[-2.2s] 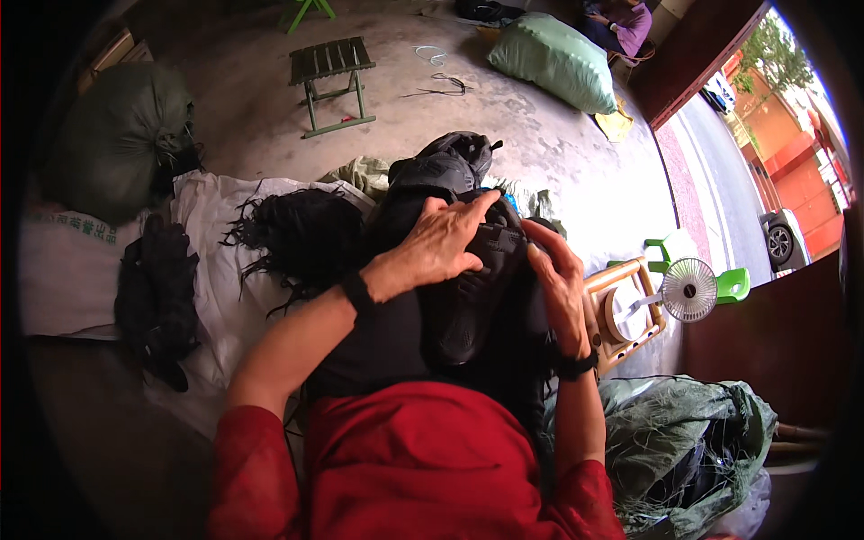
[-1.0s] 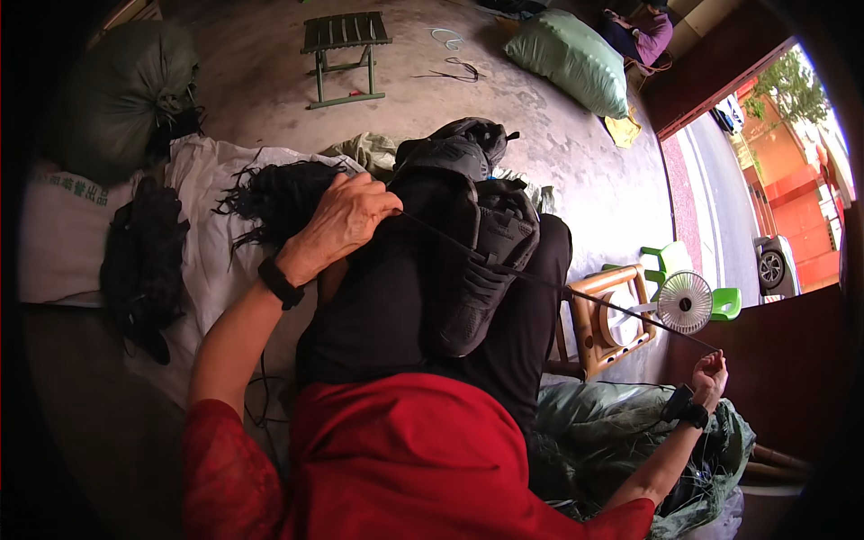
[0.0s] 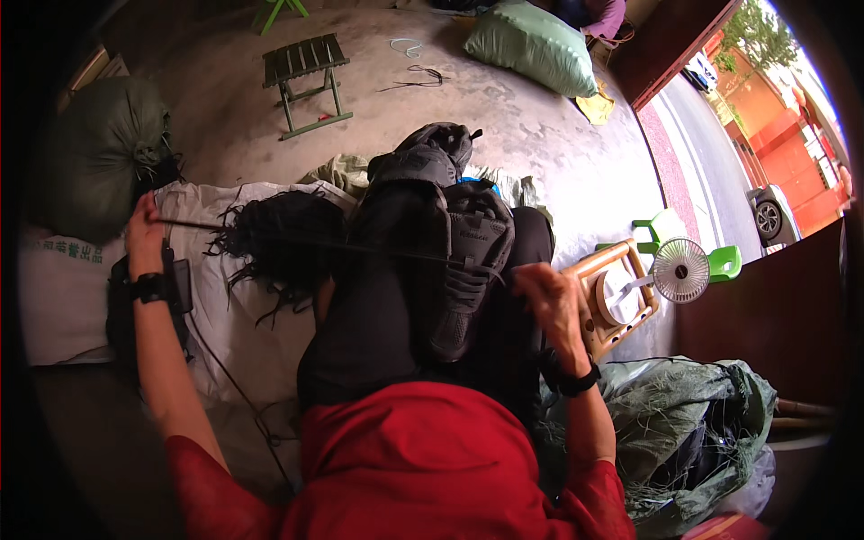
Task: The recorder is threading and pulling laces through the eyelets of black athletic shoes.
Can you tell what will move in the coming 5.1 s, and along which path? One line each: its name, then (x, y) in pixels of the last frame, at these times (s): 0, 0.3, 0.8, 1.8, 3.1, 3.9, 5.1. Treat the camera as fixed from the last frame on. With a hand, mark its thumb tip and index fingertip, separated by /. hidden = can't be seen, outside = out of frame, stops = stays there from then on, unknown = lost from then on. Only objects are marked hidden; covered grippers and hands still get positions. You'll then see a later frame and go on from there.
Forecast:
black shoelace: (466, 267) (477, 271) (472, 272) (481, 267) (547, 252) (475, 266) hidden
left hand: (146, 200)/(149, 191) (251, 208)/(254, 192) (431, 260)/(429, 255) (447, 257)/(442, 259) (497, 280)/(528, 264) (450, 258)/(449, 246) (482, 263)/(493, 238)
right hand: (523, 276)/(518, 273) (512, 279)/(512, 283) (505, 273)/(511, 276) (519, 280)/(519, 258) (822, 210)/(816, 190) (540, 261)/(533, 263) unknown

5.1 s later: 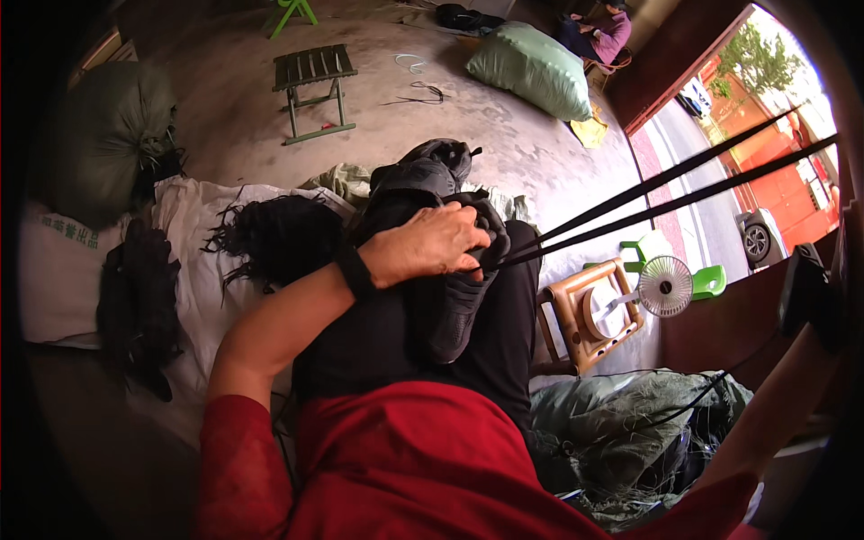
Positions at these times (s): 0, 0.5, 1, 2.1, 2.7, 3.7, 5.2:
black shoelace: hidden hidden (477, 260) (470, 272) (463, 270) (477, 260) (520, 251)
left hand: (474, 268)/(485, 245) (495, 283)/(501, 254) (436, 216)/(451, 215) (366, 205)/(371, 211) (418, 251)/(423, 240) (449, 256)/(449, 252) (464, 271)/(473, 266)

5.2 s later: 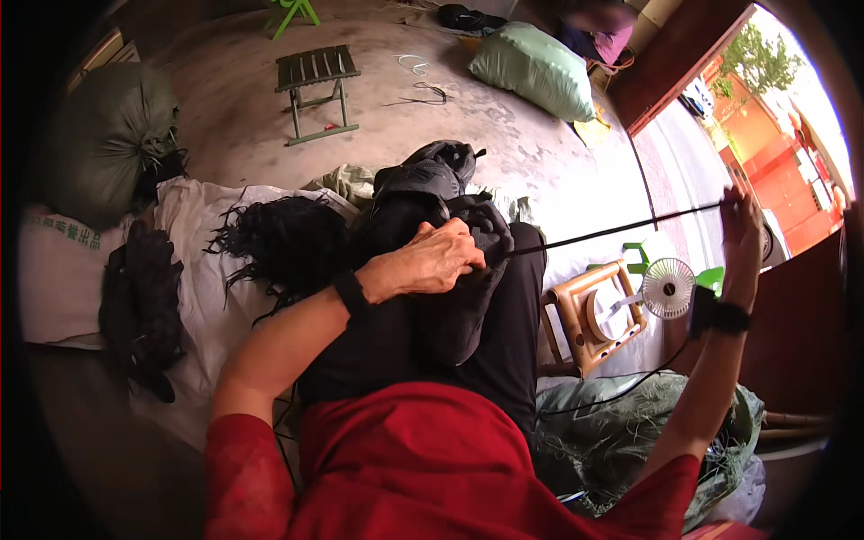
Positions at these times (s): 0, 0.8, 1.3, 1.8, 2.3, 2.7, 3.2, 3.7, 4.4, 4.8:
black shoelace: (520, 251) (517, 263) (484, 252) (474, 257) (492, 243) (486, 251) (541, 240) (479, 260) (472, 265) (468, 265)
left hand: (464, 274)/(473, 269) (476, 275)/(485, 266) (459, 250)/(456, 240) (473, 225)/(466, 234) (459, 264)/(460, 254) (430, 255)/(436, 258) (512, 254)/(513, 247) (385, 164)/(399, 176) (357, 207)/(358, 210) (433, 262)/(429, 257)
right hand: (746, 197)/(736, 187) (664, 183)/(649, 170) (752, 166)/(740, 140) (512, 257)/(508, 252) (604, 213)/(591, 212) (756, 201)/(753, 188) (789, 149)/(787, 124) (666, 283)/(661, 281) (504, 267)/(503, 275) (502, 266)/(507, 267)

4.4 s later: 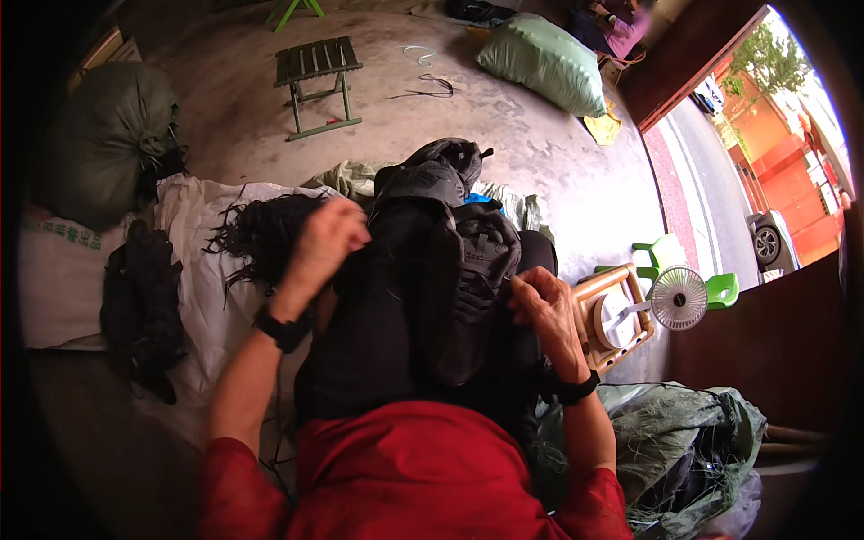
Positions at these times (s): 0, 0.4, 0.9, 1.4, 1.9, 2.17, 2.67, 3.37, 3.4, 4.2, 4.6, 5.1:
black athletic shoe: (478, 290) (478, 290) (478, 290) (478, 290) (474, 288) (474, 285) (482, 283) (479, 278) (481, 279) (497, 277) (487, 299) (480, 282)
black shoelace: (481, 279) (476, 279) (478, 278) (485, 283) (478, 277) (477, 276) (486, 264) (492, 255) (493, 256) (509, 255) (558, 282) (524, 263)
left hand: (359, 213)/(361, 217) (439, 275)/(435, 270) (448, 256)/(442, 254) (460, 262)/(462, 261) (454, 253)/(447, 255) (456, 252)/(449, 252) (451, 264)/(453, 252) (467, 275)/(475, 262) (468, 275)/(474, 263) (496, 274)/(510, 261) (525, 300)/(543, 269) (483, 317)/(498, 302)
right hand: (515, 282)/(513, 290) (512, 281)/(517, 282) (514, 277)/(514, 287) (513, 276)/(513, 283) (512, 275)/(512, 283) (512, 274)/(512, 284) (519, 281)/(520, 257) (511, 262)/(509, 260) (509, 266)/(507, 261) (512, 260)/(519, 262) (786, 183)/(767, 165) (656, 259)/(644, 257)

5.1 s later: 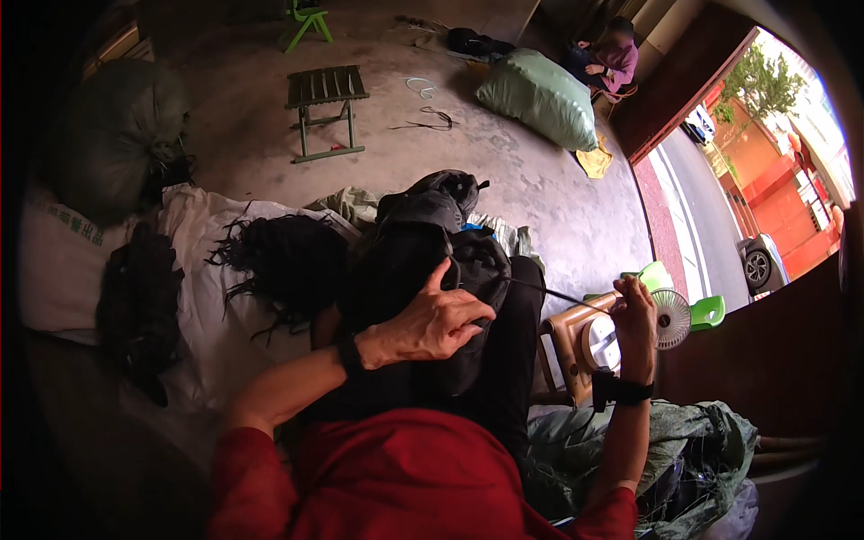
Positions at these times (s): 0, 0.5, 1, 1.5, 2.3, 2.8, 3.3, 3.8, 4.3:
black athletic shoe: (473, 297) (476, 300) (470, 302) (456, 304) (470, 304) (469, 297) (477, 268) (442, 210) (438, 204)
black shoelace: (513, 281) (523, 283) (476, 287) (446, 274) (484, 271) (493, 266) (477, 252) hidden hidden
left hand: (476, 330)/(489, 315) (486, 308)/(482, 299) (456, 288)/(476, 252) (436, 290)/(445, 263) (439, 283)/(426, 269) (445, 273)/(432, 259) (374, 214)/(368, 196) (419, 188)/(424, 181) (425, 217)/(443, 175)
right hand: (636, 276)/(625, 276) (673, 270)/(663, 261) (566, 270)/(569, 252) (460, 283)/(456, 277) (532, 324)/(532, 311) (445, 379)/(436, 348) (505, 340)/(496, 321) (394, 297)/(374, 271) (351, 236)/(338, 214)

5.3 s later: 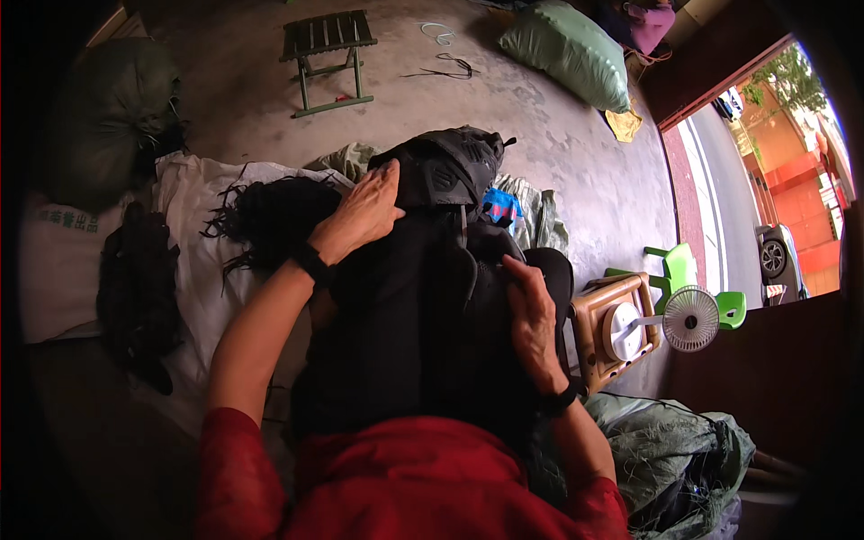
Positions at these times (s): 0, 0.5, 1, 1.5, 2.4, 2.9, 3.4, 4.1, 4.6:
black shoelace: hidden hidden hidden hidden (518, 448) (420, 286) (207, 392) (426, 483) (423, 490)
left hand: (394, 209)/(395, 162) (392, 258)/(403, 234) (424, 310)/(430, 302) (383, 350)/(391, 342) (480, 425)/(507, 383) (103, 200)/(106, 175) (64, 300)/(64, 294) (203, 266)/(206, 271) (463, 323)/(467, 313)
right hand: (513, 284)/(511, 255) (559, 345)/(556, 337) (544, 337)/(543, 329) (538, 362)/(537, 351) (581, 402)/(578, 402) (638, 342)/(642, 323) (733, 345)/(735, 334) (648, 332)/(647, 321) (499, 351)/(498, 345)

